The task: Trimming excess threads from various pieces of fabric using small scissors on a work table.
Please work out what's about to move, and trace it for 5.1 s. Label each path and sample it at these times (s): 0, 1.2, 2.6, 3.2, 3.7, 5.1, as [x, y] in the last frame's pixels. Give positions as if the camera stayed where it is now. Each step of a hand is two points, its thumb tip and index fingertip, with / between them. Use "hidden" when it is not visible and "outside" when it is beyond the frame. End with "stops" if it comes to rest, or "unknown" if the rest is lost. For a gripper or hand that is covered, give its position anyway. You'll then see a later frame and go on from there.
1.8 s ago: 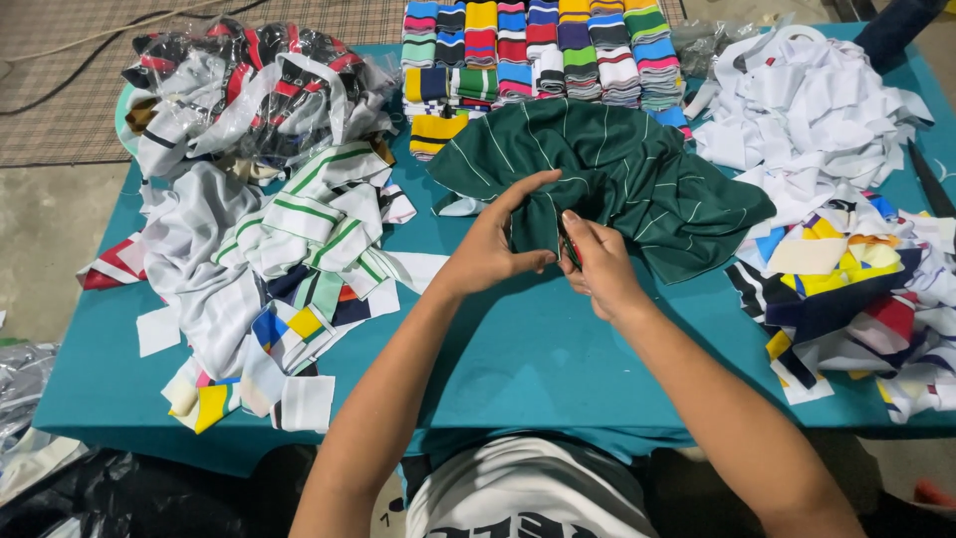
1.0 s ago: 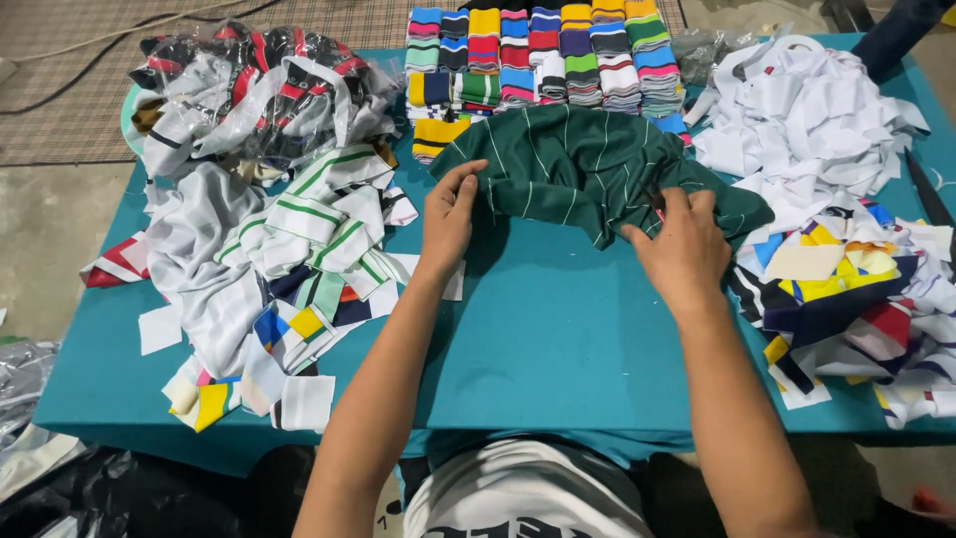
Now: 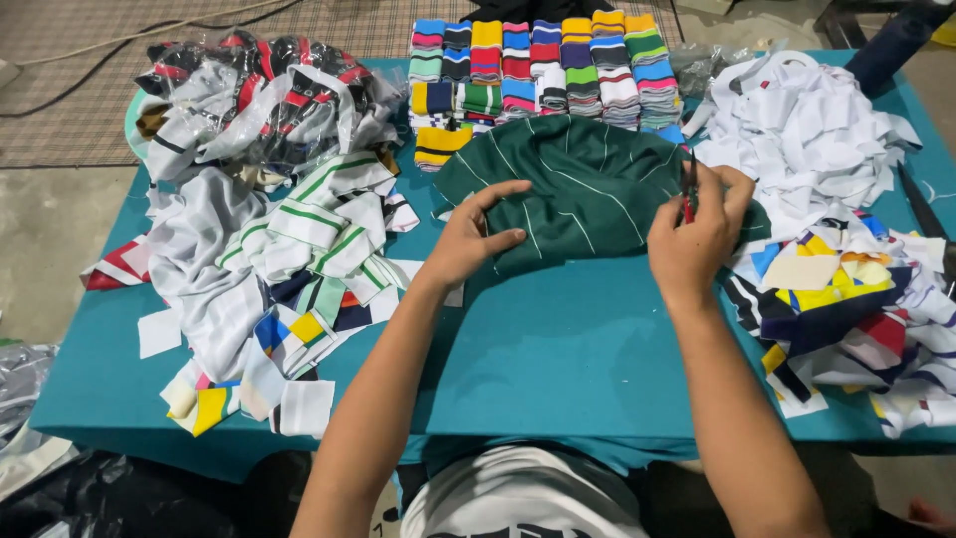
dark green pinstriped fabric: [583, 187] [597, 179] stops
small red-handled thread scissors: [689, 191] [577, 244] [565, 252] stops
left hand: [524, 234]/[523, 179] [512, 213]/[510, 168] [550, 244]/[540, 174] [546, 241]/[534, 168] [554, 251]/[543, 174] [559, 260]/[550, 177]
right hand: [685, 195]/[684, 165] [585, 218]/[560, 243] [572, 223]/[556, 260] [574, 225]/[559, 258] [575, 224]/[560, 256] [574, 220]/[572, 264]

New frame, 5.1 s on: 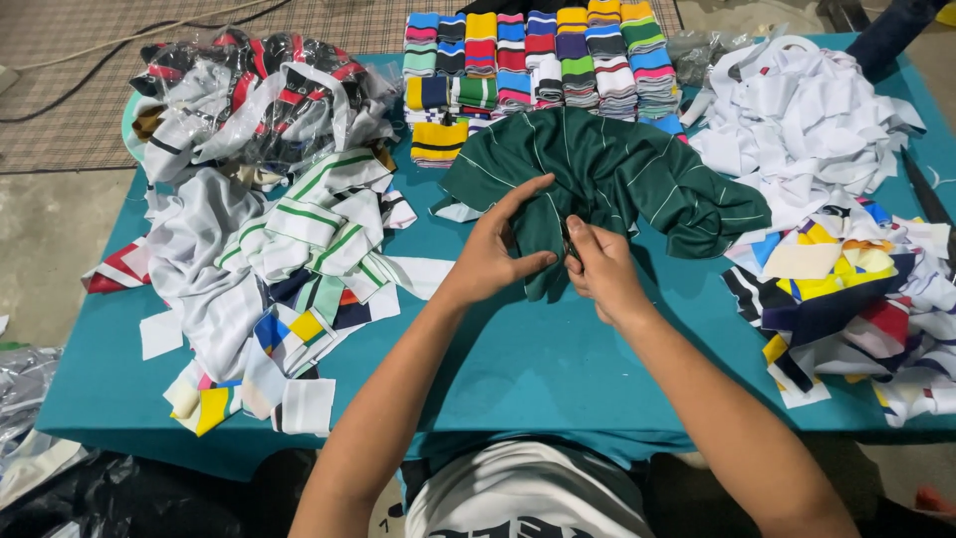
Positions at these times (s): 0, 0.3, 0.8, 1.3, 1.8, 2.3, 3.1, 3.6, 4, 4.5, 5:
small red-handled thread scissors: [571, 245] [572, 244] [572, 244] [571, 246] [572, 246] [571, 246] [576, 249] [602, 216] [627, 207] [640, 200] [618, 190]
left hand: [557, 256]/[548, 172] [559, 260]/[551, 174] [559, 266]/[553, 175] [559, 267]/[552, 175] [558, 269]/[554, 176] [560, 273]/[558, 178] [560, 279]/[561, 180] [537, 225]/[529, 170] [473, 193]/[486, 163] [488, 193]/[498, 159] [497, 211]/[517, 189]
right hand: [573, 215]/[571, 260] [574, 212]/[572, 259] [574, 212]/[573, 263] [572, 213]/[571, 258] [573, 211]/[573, 261] [573, 214]/[571, 259] [574, 215]/[571, 256] [585, 213]/[580, 229] [627, 208]/[628, 188] [632, 192]/[639, 178] [612, 198]/[619, 167]

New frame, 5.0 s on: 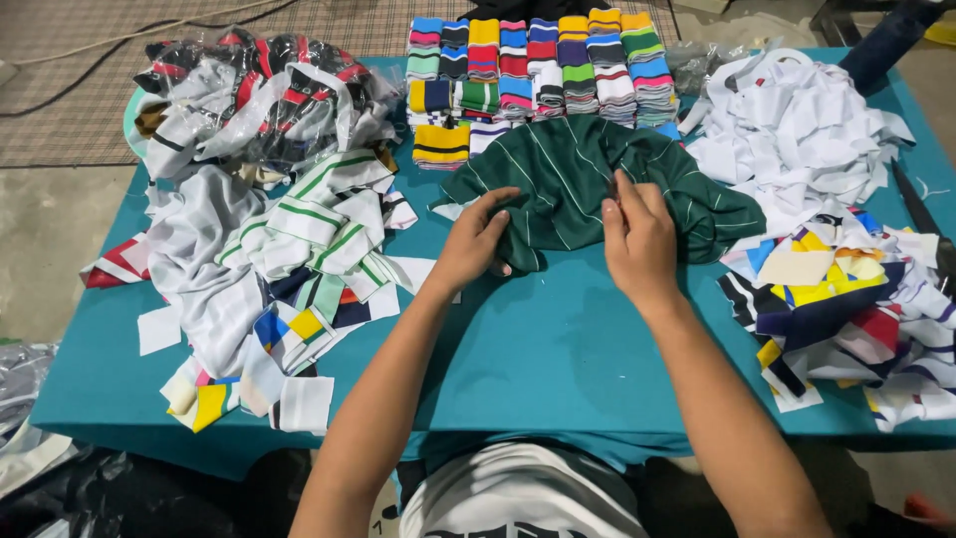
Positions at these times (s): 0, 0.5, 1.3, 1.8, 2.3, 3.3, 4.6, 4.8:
small red-handled thread scissors: [617, 194] [573, 257] stops
left hand: [498, 213]/[518, 191] [523, 227]/[511, 166] [539, 243]/[528, 171] [542, 246]/[534, 172] [547, 249]/[540, 173] [551, 255]/[544, 174] [551, 266]/[552, 180] [551, 267]/[552, 179]
right hand: [611, 202]/[618, 172] [569, 239]/[553, 240] [572, 230]/[558, 232] [567, 236]/[556, 231] [569, 234]/[556, 229] [572, 231]/[561, 230] stops

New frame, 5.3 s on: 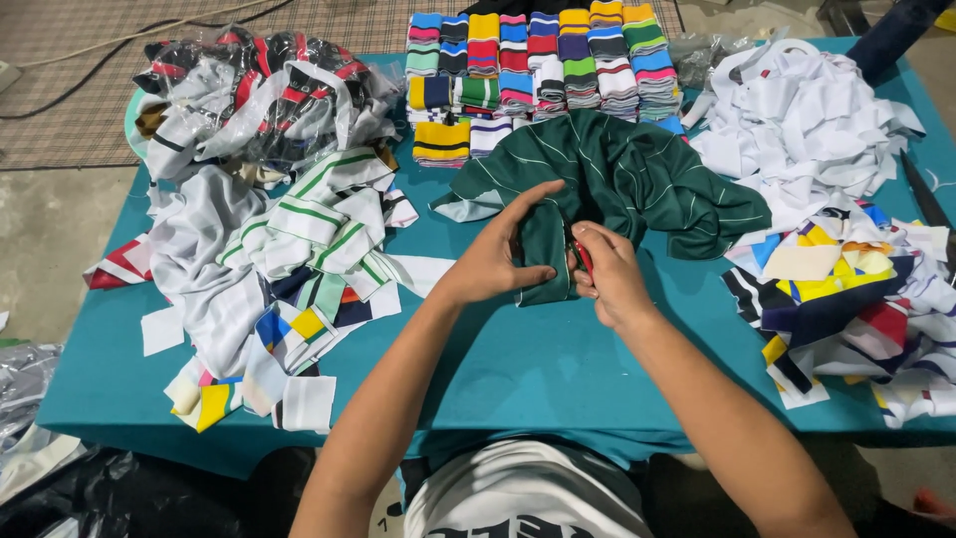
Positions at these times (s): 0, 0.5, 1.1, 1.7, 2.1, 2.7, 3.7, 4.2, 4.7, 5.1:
small red-handled thread scissors: [581, 254] [582, 254] [631, 221] [689, 183] [605, 215] [592, 222] [570, 256] [566, 246] stops
left hand: [554, 271]/[558, 181] [553, 274]/[560, 180] [514, 208]/[530, 188] [518, 217]/[526, 199] [539, 234]/[549, 209] [523, 219]/[528, 189] [541, 243]/[534, 174] [533, 234]/[522, 173] [540, 233]/[527, 170] [544, 240]/[532, 178]
right hand: [575, 228]/[567, 228] [577, 227]/[565, 230] [581, 214]/[580, 217] [670, 171]/[691, 157] [604, 217]/[605, 207] [567, 211]/[582, 202] [566, 229]/[548, 234] stops

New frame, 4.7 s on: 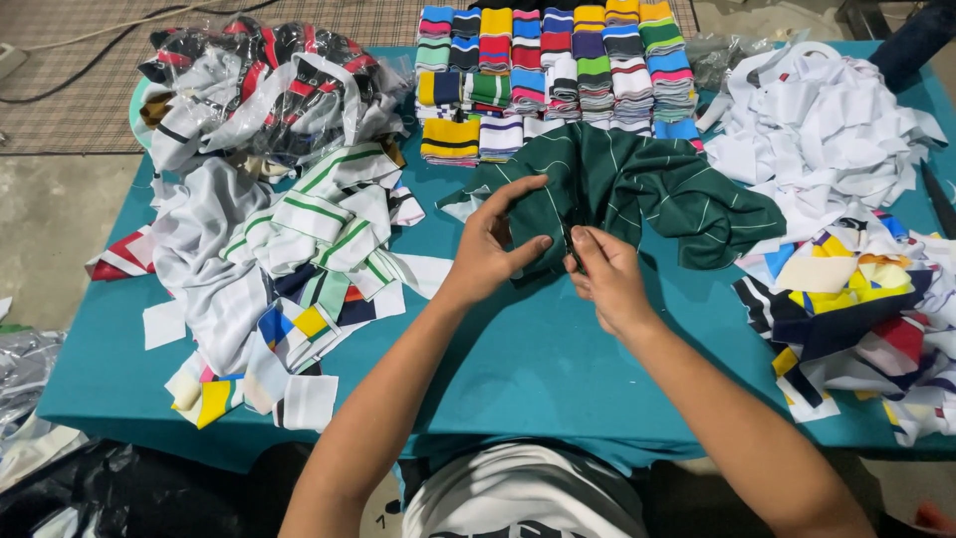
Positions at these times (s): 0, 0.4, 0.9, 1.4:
left hand: [550, 237]/[539, 173] [553, 245]/[544, 181] [554, 242]/[542, 177] [558, 247]/[554, 187]

